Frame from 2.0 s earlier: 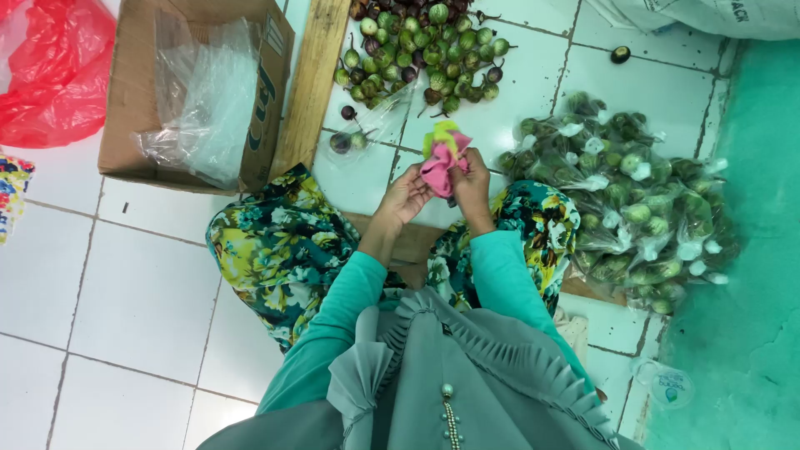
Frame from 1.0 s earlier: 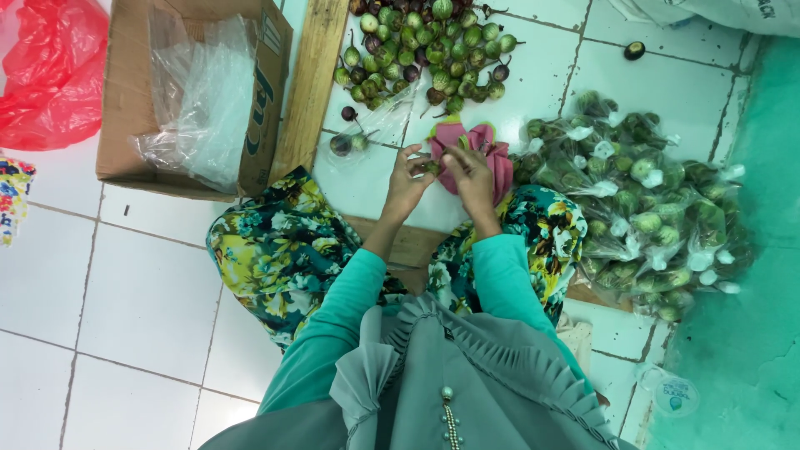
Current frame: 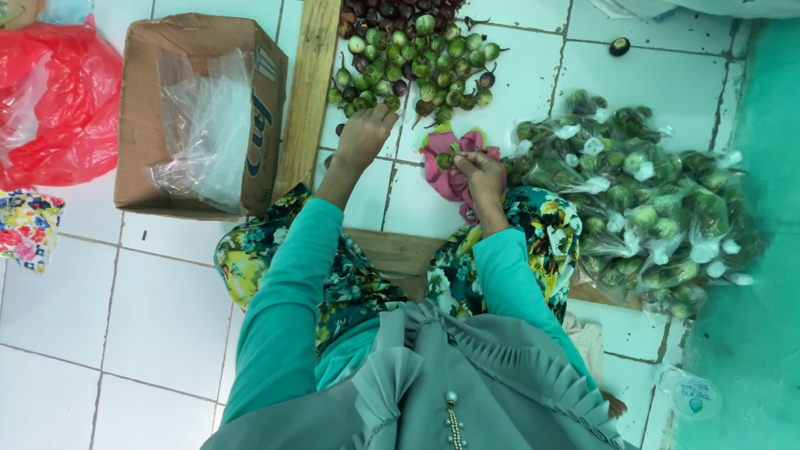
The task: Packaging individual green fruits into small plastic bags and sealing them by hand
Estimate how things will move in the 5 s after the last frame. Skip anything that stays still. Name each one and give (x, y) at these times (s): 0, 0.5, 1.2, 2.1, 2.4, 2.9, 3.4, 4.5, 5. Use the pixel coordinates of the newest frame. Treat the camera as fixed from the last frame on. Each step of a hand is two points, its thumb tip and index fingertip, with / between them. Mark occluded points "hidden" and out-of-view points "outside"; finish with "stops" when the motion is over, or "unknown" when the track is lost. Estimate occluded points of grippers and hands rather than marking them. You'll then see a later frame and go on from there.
small clear plastic bag with fruits: hidden hidden (341, 188) (343, 213) (352, 208) (356, 230) (388, 236) (418, 256) (425, 254)
small round green fruit: (445, 160) (437, 165) (345, 168) hidden hidden hidden hidden hidden hidden
left hand: (387, 117)/(387, 122) (353, 149)/(345, 156) (340, 185)/(336, 184) (330, 202)/(331, 184) (376, 236)/(363, 188) (385, 248)/(391, 240) (385, 260)/(397, 260) (406, 274)/(395, 302) (398, 262)/(411, 295)
right hand: (455, 160)/(454, 156) (448, 164)/(447, 160) (349, 165)/(350, 161) (358, 202)/(359, 197) (332, 216)/(339, 212) (310, 209)/(317, 205) (373, 259)/(383, 237) (426, 228)/(437, 202) (439, 221)/(444, 220)

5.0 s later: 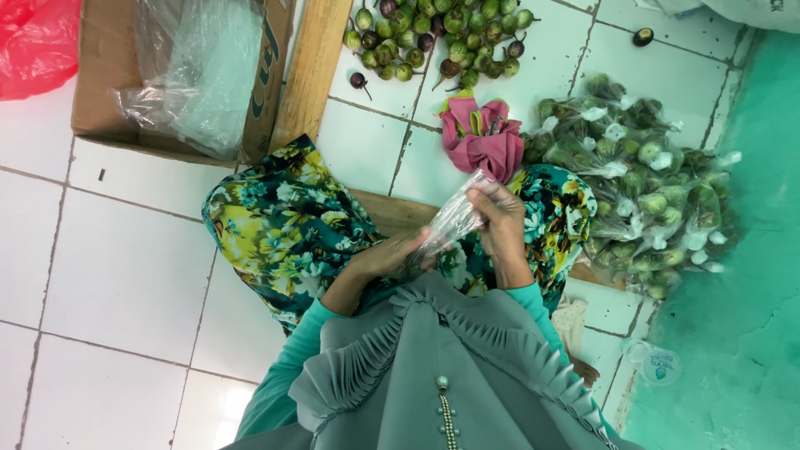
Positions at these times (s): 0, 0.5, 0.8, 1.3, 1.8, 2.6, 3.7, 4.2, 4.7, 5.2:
small clear plastic bag with fruits: (450, 222) (454, 221) (448, 218) (447, 215) (442, 219) (446, 225) (396, 214) (438, 232) (434, 232) (417, 211)
left hand: (430, 229)/(436, 264) (440, 234)/(434, 253) (431, 229)/(431, 251) (431, 229)/(423, 251) (425, 223)/(431, 255) (432, 238)/(436, 248) (401, 201)/(405, 215) (432, 234)/(428, 251) (434, 228)/(426, 245) (414, 210)/(426, 186)
right hand: (471, 190)/(474, 190) (437, 217)/(437, 219) (476, 194)/(474, 188) (473, 193)/(479, 178) (444, 206)/(443, 209) (456, 211)/(453, 215) (431, 186)/(421, 161) (458, 223)/(464, 237) (440, 232)/(440, 233) (417, 191)/(421, 195)

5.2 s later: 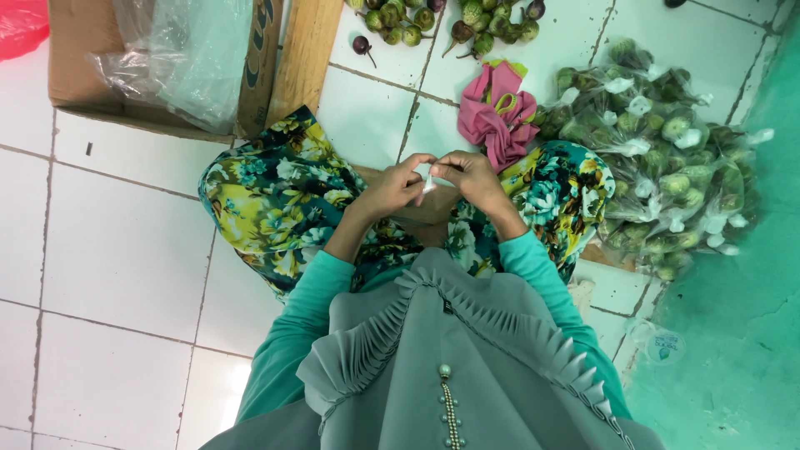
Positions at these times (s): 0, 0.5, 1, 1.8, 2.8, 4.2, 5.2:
small clear plastic bag with fruits: (428, 188) (411, 186) (418, 180) (417, 186) (419, 181) (577, 122) hidden
left hand: (425, 187)/(439, 161) (406, 164)/(413, 155) (421, 177)/(415, 174) (409, 170)/(407, 168) (419, 175)/(418, 166) (567, 136)/(589, 104) (473, 158)/(475, 135)
right hand: (428, 167)/(432, 171) (413, 173)/(413, 170) (421, 171)/(417, 169) (422, 177)/(421, 141) (424, 168)/(423, 162) (594, 120)/(601, 101) (476, 136)/(475, 126)

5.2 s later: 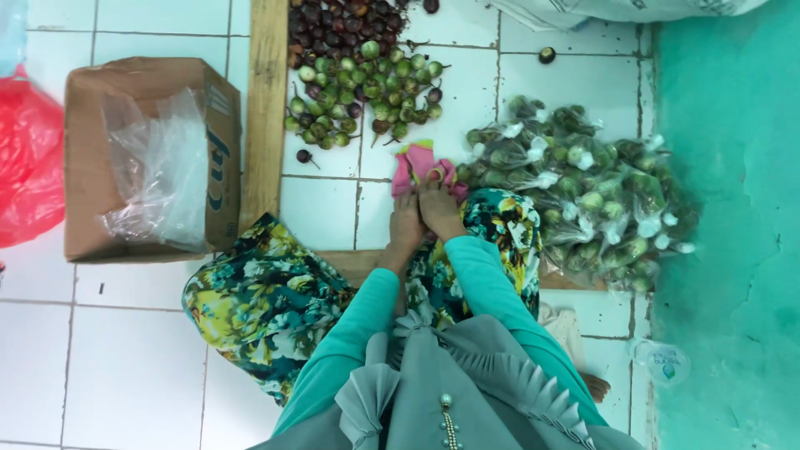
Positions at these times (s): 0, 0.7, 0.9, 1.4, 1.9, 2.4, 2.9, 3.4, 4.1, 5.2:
pink cloth with yellow-green trim: (422, 170) (412, 195) (418, 180) (418, 180) (418, 180) (422, 178) (424, 180) (413, 180) (407, 174) (395, 192)
small clear plastic bag: hidden hidden hidden hidden (197, 171) (247, 174) (282, 176) (291, 188) stops
left hand: (423, 214)/(419, 195) (355, 202)/(359, 193) (231, 193)/(233, 187) (218, 196)/(203, 168) (200, 174)/(190, 178) (309, 231)/(300, 231) (329, 206)/(327, 206) (369, 39)/(359, 41) (384, 49)/(378, 17) (406, 202)/(382, 159)
right hand: (419, 195)/(419, 188) (403, 202)/(403, 191) (292, 184)/(282, 173) (224, 179)/(219, 183) (212, 163)/(192, 158) (391, 193)/(388, 170) (433, 194)/(418, 184) (418, 180)/(418, 180) (408, 177)/(398, 176) (391, 169)/(391, 164)

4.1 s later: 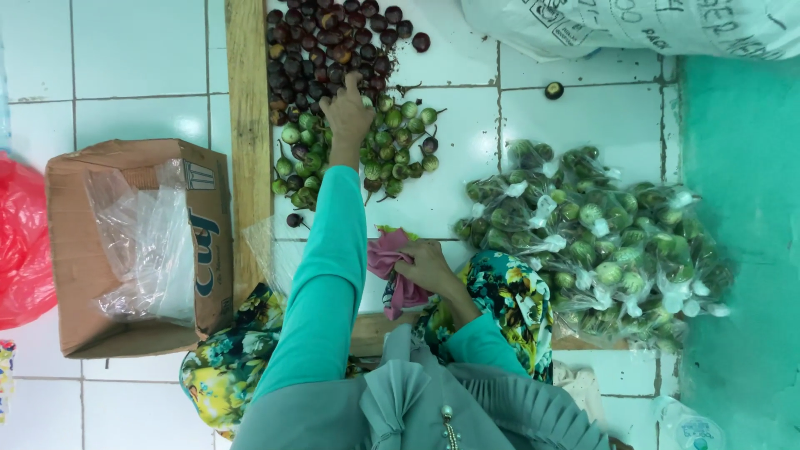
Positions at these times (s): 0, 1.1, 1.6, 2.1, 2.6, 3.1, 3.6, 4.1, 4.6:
pink cloth with yellow-green trim: (395, 266) (378, 304) (351, 340) (350, 347) (378, 317) (374, 329) stops
small clear plastic bag: (269, 252) (269, 252) (269, 252) (269, 252) (269, 252) (269, 252) (303, 276) (340, 290) (346, 303)
small round pale green fruit: hidden hidden hidden (375, 260) (367, 255) (373, 257) (376, 252) (401, 246) (394, 249)
left hand: (368, 108)/(358, 78) (396, 295)/(366, 258) (354, 272)/(364, 278) (356, 273)/(374, 276) (344, 261)/(362, 275) (279, 235)/(270, 232) (276, 232)/(274, 230) (330, 289)/(324, 287) (332, 315)/(334, 313)
right hand: (398, 262)/(388, 257) (379, 258)/(379, 250) (353, 304)/(349, 273) (356, 300)/(359, 272) (385, 266)/(396, 242) (357, 270)/(368, 281) (360, 260)/(367, 271) (397, 260)/(397, 263) (390, 264)/(393, 267)

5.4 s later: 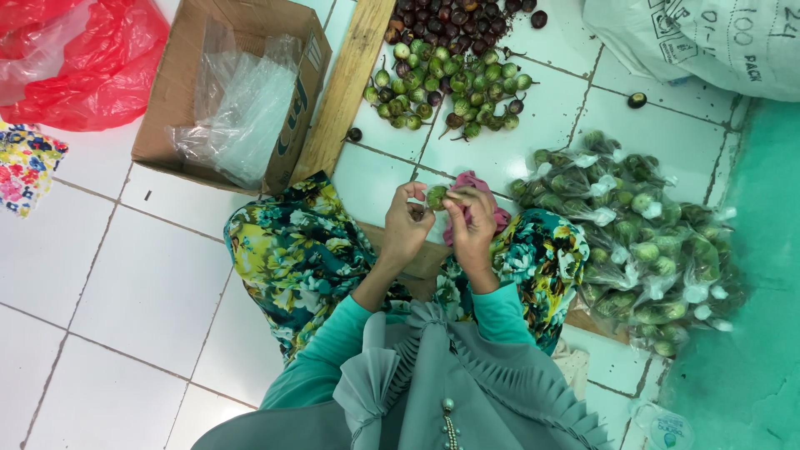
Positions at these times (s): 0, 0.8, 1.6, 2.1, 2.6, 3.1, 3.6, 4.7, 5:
pink cloth with yellow-green trim: (478, 204) (478, 204) (452, 209) (459, 191) (477, 181) (474, 184) (508, 201) (468, 209) (496, 189)
small clear plastic bag: (424, 210) (410, 210) (380, 180) (385, 170) stops
small round pale green fruit: (436, 198) (412, 211) (364, 192) stops
small round green fruit: hidden hidden hidden hidden (456, 85) (459, 133) (462, 194) (447, 199) (430, 190)
left hand: (427, 210)/(423, 188) (394, 196)/(385, 167) (431, 145)/(442, 129) (467, 89)/(451, 73) (470, 78)/(458, 80) (475, 173)/(476, 184) (460, 187)/(466, 176) (456, 204)/(436, 168) (430, 192)/(411, 168)
right hand: (447, 200)/(449, 195) (426, 207)/(421, 197) (463, 220)/(461, 193) (473, 209)/(465, 179) (480, 188)/(498, 159) (463, 192)/(471, 167) (525, 195)/(517, 184) (464, 187)/(470, 193) (482, 191)/(504, 172)

